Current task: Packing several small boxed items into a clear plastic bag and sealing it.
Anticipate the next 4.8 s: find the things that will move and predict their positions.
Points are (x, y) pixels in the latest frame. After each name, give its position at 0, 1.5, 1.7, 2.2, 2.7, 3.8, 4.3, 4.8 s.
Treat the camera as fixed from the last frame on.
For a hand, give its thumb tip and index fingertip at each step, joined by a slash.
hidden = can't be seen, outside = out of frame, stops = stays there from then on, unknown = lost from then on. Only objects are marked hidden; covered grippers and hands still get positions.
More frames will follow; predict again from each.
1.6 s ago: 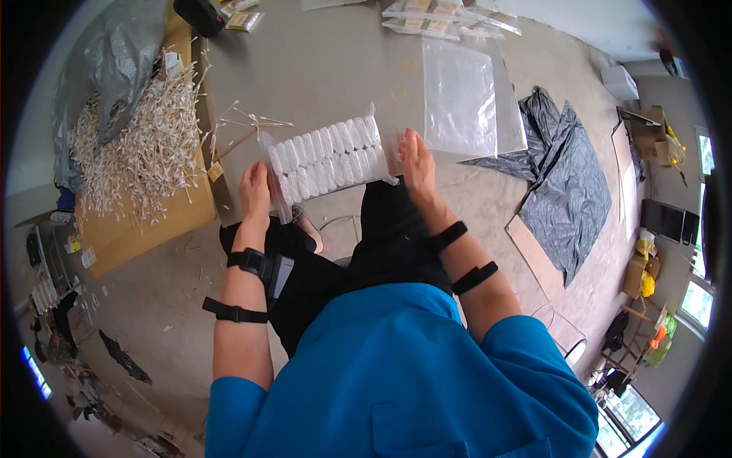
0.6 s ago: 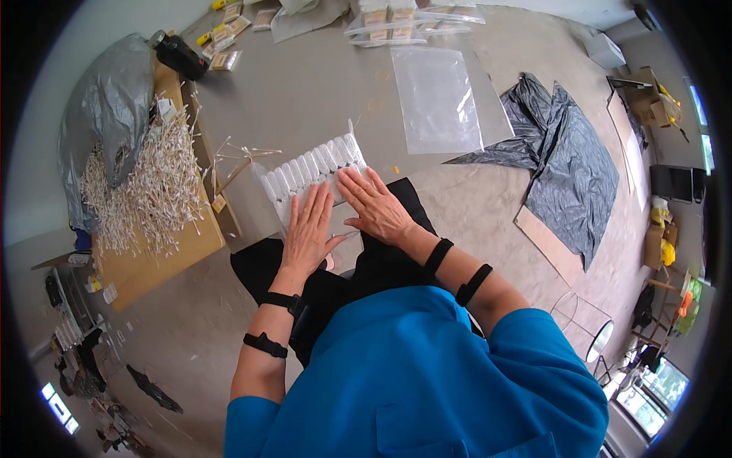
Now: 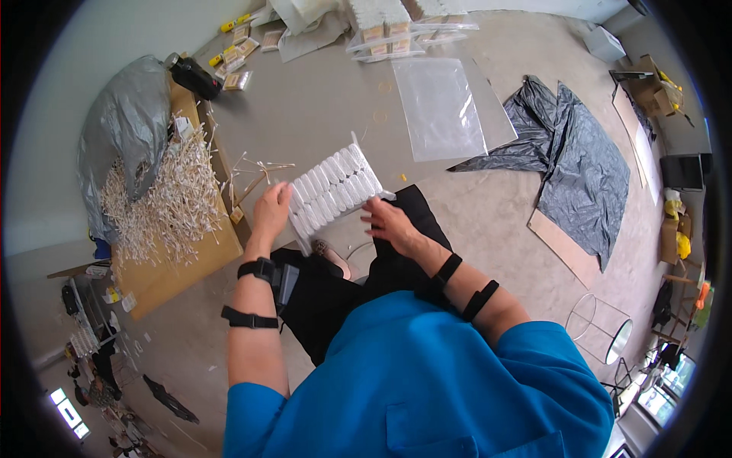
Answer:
clear bag of cotton swab packs: (333, 189) (348, 183) (344, 191) (343, 145) outside outside stops
left hand: (288, 186)/(285, 182) (306, 181)/(309, 170) (310, 203)/(314, 188) (310, 159)/(313, 146) outside (339, 50)/(329, 46) (346, 283)/(343, 270) (316, 274)/(320, 270)
right hand: (376, 199)/(364, 211) (360, 164)/(364, 139) (369, 187)/(374, 166) (363, 158)/(373, 130) (395, 1)/outside (439, 39)/(445, 33) (402, 190)/(410, 162) (418, 151)/(422, 132)

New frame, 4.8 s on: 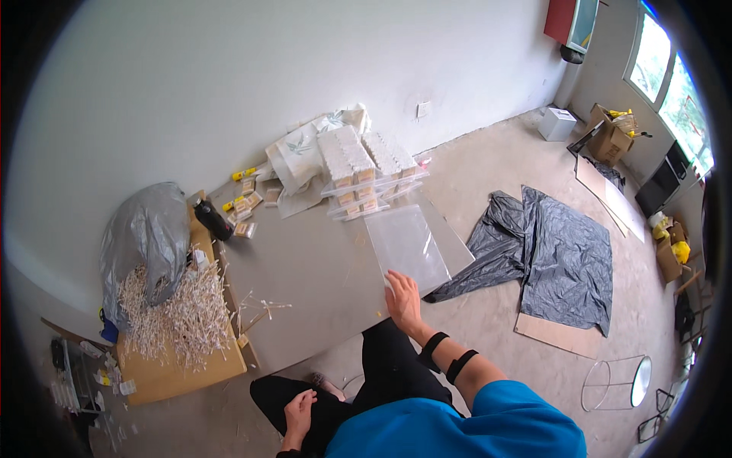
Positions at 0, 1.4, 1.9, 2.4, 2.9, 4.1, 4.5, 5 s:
clear bag of cotton swab packs: (345, 156) (347, 160) (346, 158) (323, 151) (286, 239) (286, 324) (291, 323) (291, 319)
left hand: (309, 394)/(313, 392) (331, 162)/(321, 159) (325, 176)/(314, 174) (305, 180)/(302, 184) (284, 234)/(262, 220) (259, 342)/(256, 339) (289, 321)/(276, 303) (291, 322)/(278, 304)
right hand: (387, 291)/(388, 276) (366, 146)/(365, 154) (376, 185)/(381, 173) (350, 146)/(353, 146) (268, 200)/(274, 199) (313, 293)/(303, 284) (280, 300)/(277, 279) (282, 304)/(281, 284)

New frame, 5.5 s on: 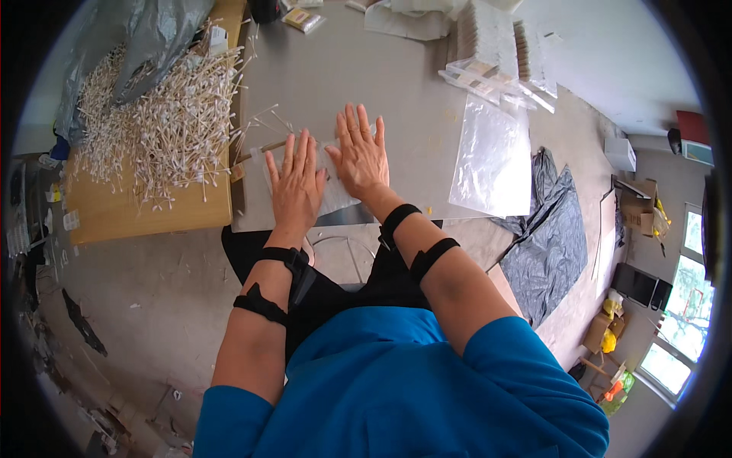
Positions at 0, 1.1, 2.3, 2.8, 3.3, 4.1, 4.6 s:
clear bag of cotton swab packs: (325, 177) (326, 178) (324, 173) (380, 177) (399, 202) (389, 209) (404, 201)
left hand: (321, 172)/(313, 138) (338, 185)/(328, 148) (267, 186)/(267, 185) (351, 165)/(348, 162) (403, 270)/(408, 261) (344, 210)/(356, 206) (358, 215)/(359, 192)

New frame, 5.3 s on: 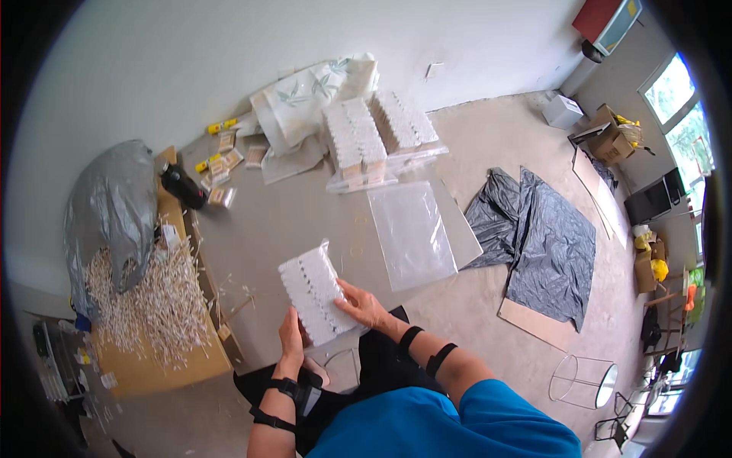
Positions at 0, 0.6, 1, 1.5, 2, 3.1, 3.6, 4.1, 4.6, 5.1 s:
clear bag of cotton swab packs: (355, 134) (355, 134) (352, 136) (315, 137) (275, 203) (274, 204) (273, 205) (274, 207) (274, 214) (278, 207)
left hand: (290, 309)/(301, 306) (309, 180)/(303, 175) (327, 164)/(325, 173) (285, 160)/(303, 170) (227, 241)/(250, 241) (270, 235)/(255, 212) (273, 233)/(256, 211) (272, 222)/(255, 198) (273, 212)/(259, 185) (275, 204)/(262, 183)
right hand: (338, 300)/(339, 281) (391, 168)/(385, 179) (379, 172)/(380, 175) (323, 155)/(327, 148) (267, 264)/(268, 259) (267, 230)/(260, 208) (270, 222)/(259, 208) (278, 208)/(274, 185) (277, 204)/(277, 178) (278, 200)/(278, 176)

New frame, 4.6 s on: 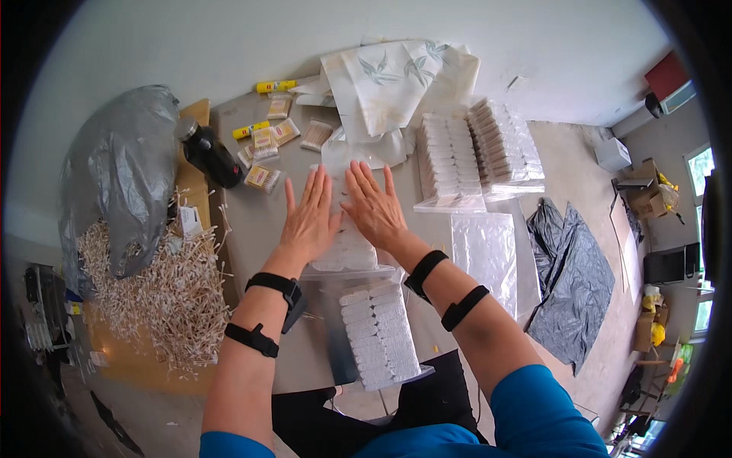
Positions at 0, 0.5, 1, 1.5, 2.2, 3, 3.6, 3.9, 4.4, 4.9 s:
clear bag of cotton swab packs: (341, 219) (348, 214) (345, 220) (347, 219) (348, 216) (417, 209) (416, 220) (441, 205) (499, 226) (492, 154)
left hand: (338, 214)/(326, 175) (343, 206)/(331, 175) (337, 217)/(329, 188) (340, 207)/(334, 177) (317, 216)/(322, 216) (395, 216)/(390, 207) (368, 209)/(370, 215) (368, 202)/(372, 197) (427, 246)/(383, 192) (431, 151)/(422, 141)
right hand: (345, 205)/(351, 171) (349, 202)/(356, 171) (344, 211)/(356, 181) (337, 205)/(351, 172) (362, 207)/(371, 207) (395, 201)/(443, 184) (424, 219)/(441, 196) (459, 212)/(444, 185) (489, 229)/(457, 189) (472, 153)/(457, 149)

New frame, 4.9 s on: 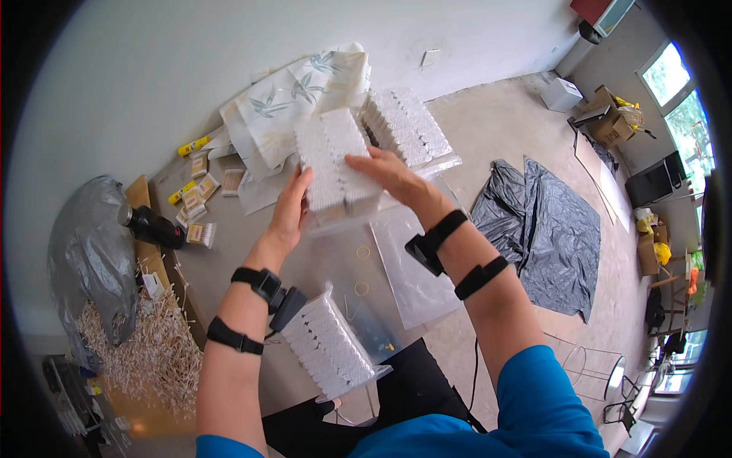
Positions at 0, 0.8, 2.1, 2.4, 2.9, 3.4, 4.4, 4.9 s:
clear bag of cotton swab packs: (327, 345) (327, 345) (322, 342) (316, 339) (338, 138) (347, 130) stops
clear bag of cotton swab packs: (336, 160) (352, 169) stops
left hand: (308, 172)/(310, 161) (251, 333)/(266, 322) (297, 355)/(311, 338) (291, 352)/(297, 334) (294, 124)/(318, 127) (292, 258)/(296, 241) (301, 439)/(300, 433) (304, 431)/(301, 427)
right hand: (349, 158)/(343, 157) (393, 205)/(408, 177) (337, 343)/(342, 317) (335, 346)/(337, 314) (364, 122)/(360, 123) (432, 219)/(430, 212) (394, 358)/(392, 353) (405, 321)/(409, 317)

